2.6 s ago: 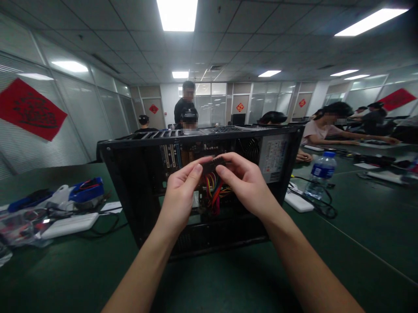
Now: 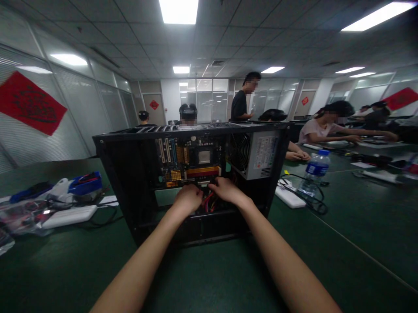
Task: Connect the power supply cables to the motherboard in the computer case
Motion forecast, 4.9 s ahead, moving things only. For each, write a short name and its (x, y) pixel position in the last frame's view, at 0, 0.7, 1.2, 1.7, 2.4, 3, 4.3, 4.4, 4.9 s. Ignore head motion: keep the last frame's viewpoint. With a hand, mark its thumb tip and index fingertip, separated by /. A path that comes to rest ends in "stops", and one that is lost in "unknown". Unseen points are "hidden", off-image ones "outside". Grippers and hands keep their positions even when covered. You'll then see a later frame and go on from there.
left hand: (201, 193)/(200, 202) (198, 190)/(197, 193) (200, 186)/(197, 189) (209, 187)/(204, 195) (205, 193)/(203, 199) (205, 192)/(204, 197) (205, 191)/(202, 196) (205, 188)/(202, 193) (200, 185)/(199, 187)

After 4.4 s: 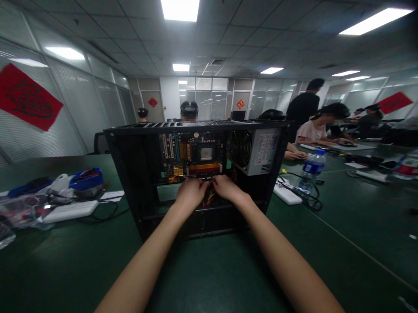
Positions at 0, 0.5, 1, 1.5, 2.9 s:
left hand: (206, 183)/(204, 189) (202, 180)/(200, 183) (199, 181)/(200, 184) (200, 180)/(201, 183) (121, 174)/(101, 157)
right hand: (212, 182)/(209, 185) (213, 182)/(210, 186) (214, 182)/(210, 186) (213, 182)/(211, 186) (310, 146)/(315, 137)

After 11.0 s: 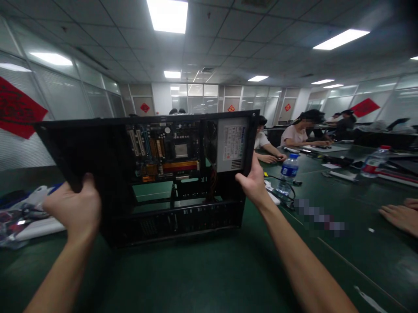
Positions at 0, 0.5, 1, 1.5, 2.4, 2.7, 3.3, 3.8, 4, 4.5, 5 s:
black open computer case: (160, 178) (182, 181) (186, 182) stops
multicolored power cable with black 24-pin connector: (212, 191) (212, 191) (212, 191) (212, 191) (197, 200) (192, 184) (185, 189) (192, 200) (189, 202) (187, 201) (189, 192)
left hand: (95, 177)/(89, 192) (123, 183)/(121, 193) (128, 187)/(126, 196) (147, 193)/(143, 188) (192, 198)/(191, 206) (193, 197)/(194, 182) (174, 177)/(181, 183) (187, 189)/(191, 194) (187, 188)/(191, 198) (184, 186)/(187, 196) (183, 183)/(186, 185)
right hand: (236, 173)/(241, 141) (239, 176)/(246, 152) (243, 178)/(248, 158) (216, 199)/(204, 195) (200, 201)/(205, 206) (201, 174)/(199, 181) (193, 194)/(191, 192) (187, 214)/(198, 211) (186, 220)/(202, 215) (185, 216)/(201, 215) (186, 202)/(194, 201)

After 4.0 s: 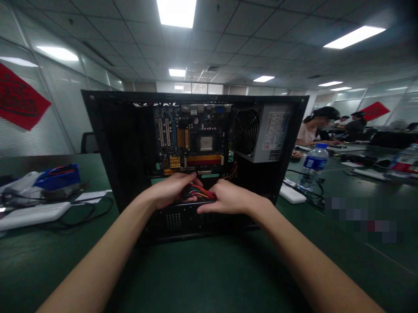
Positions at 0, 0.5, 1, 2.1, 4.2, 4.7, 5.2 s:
multicolored power cable with black 24-pin connector: (201, 191) (198, 190) (201, 177) (212, 158) (332, 96) (309, 133) (361, 108)
power wires with white connectors: hidden hidden hidden hidden (219, 183) (219, 169) (219, 153)
left hand: (198, 174)/(202, 186) (194, 171)/(198, 183) (195, 165)/(197, 170) (206, 156)/(202, 144) (218, 187)/(214, 173) (212, 172)/(210, 166) (215, 153)/(228, 160)
right hand: (198, 213)/(216, 208) (196, 207)/(215, 208) (199, 188)/(208, 190) (213, 157)/(215, 163) (322, 85)/(305, 98) (324, 103)/(316, 141) (372, 55)/(359, 92)

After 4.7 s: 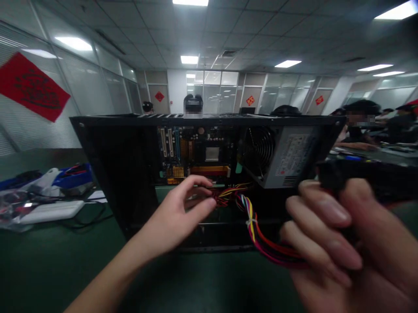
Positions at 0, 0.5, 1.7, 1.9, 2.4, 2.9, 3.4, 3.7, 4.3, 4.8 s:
multicolored power cable with black 24-pin connector: (340, 187) hidden hidden hidden (347, 163) (265, 175) (253, 174) (249, 176) (251, 175) (252, 175)
power wires with white connectors: (221, 197) (222, 177) (234, 237) (234, 225) (205, 207) (245, 202) (218, 185) (211, 184) (215, 181) (215, 173)
left hand: (212, 201)/(211, 190) (217, 180)/(232, 182) (220, 251)/(235, 261) (237, 266)/(255, 268) (219, 212)/(224, 211) (247, 207)/(242, 179) (207, 177)/(212, 170) (200, 177)/(204, 166) (224, 195)/(218, 167) (214, 177)/(214, 162)

